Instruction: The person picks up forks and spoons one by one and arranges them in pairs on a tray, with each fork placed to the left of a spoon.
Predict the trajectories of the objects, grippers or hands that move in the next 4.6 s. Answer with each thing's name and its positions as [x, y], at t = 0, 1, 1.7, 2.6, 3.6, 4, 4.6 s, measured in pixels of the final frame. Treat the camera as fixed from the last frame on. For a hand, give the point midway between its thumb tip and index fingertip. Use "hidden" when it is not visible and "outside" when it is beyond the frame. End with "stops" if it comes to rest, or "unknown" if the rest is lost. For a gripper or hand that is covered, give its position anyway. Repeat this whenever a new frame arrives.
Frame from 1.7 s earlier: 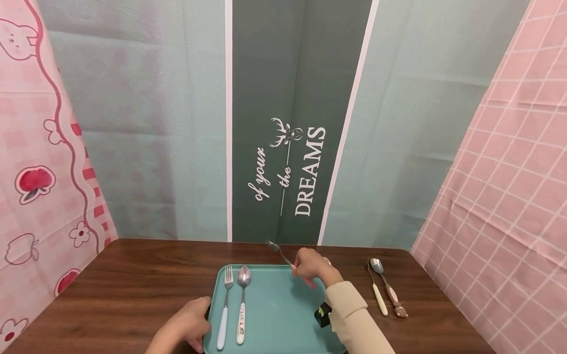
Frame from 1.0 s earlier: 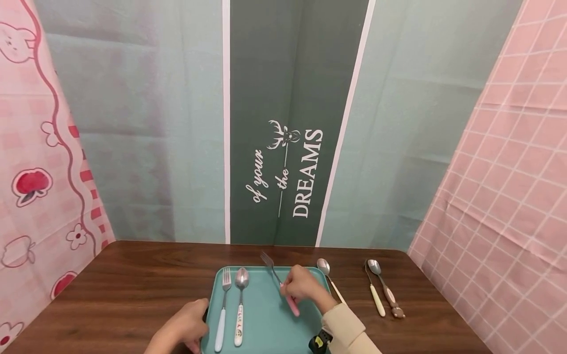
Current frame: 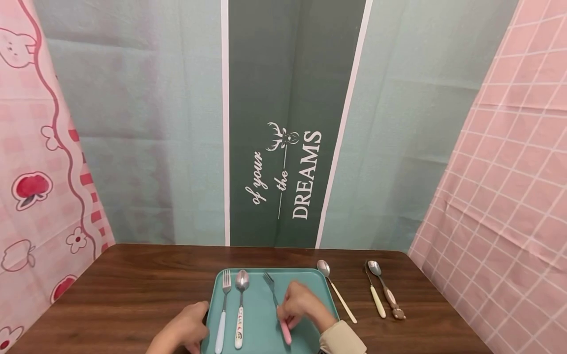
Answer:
right hand: [290, 322] [286, 322] [279, 325] [284, 319] [299, 314] [309, 312] [334, 305]

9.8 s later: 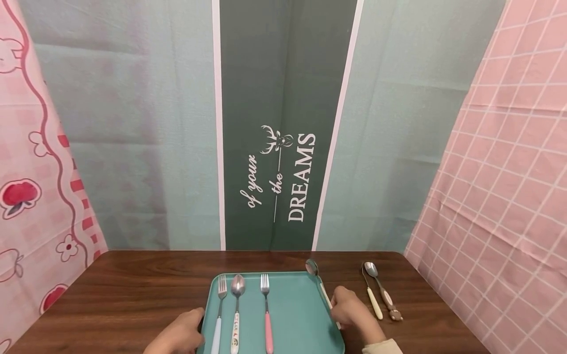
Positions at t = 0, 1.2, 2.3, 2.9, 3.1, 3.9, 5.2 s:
spoon with slim pale yellow handle: [324, 292] [293, 308] [285, 313] stops
right hand: [345, 318] [313, 336] [300, 346] [299, 344] [298, 344] [297, 342] [302, 334]

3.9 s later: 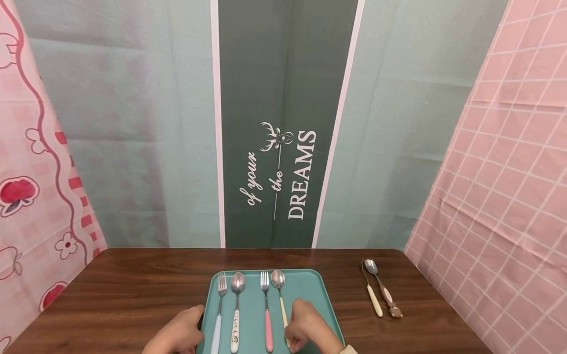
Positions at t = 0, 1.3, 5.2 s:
right hand: [297, 340] [302, 331] [375, 302]

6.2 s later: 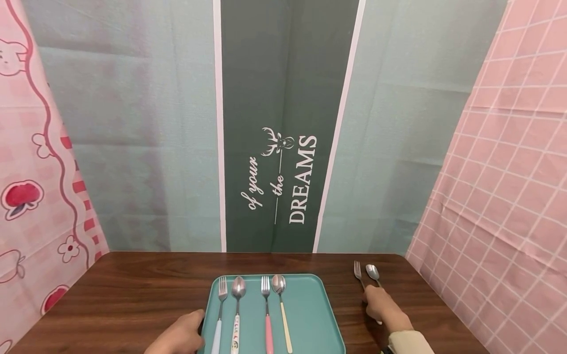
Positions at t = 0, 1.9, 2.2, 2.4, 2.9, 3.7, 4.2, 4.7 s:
fork with pale yellow handle: [365, 290] [351, 292] [346, 292] [343, 293] [332, 298] [312, 308] stops
right hand: [380, 310] [367, 317] [363, 318] [359, 320] [349, 326] [327, 338] [320, 340] [316, 340]

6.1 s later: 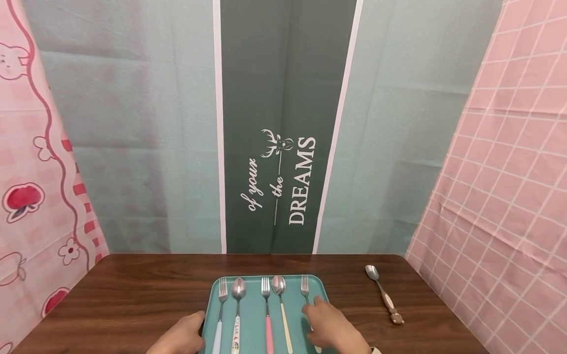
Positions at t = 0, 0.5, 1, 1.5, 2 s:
right hand: [312, 330] [311, 330] [318, 328] [334, 324] [348, 320]

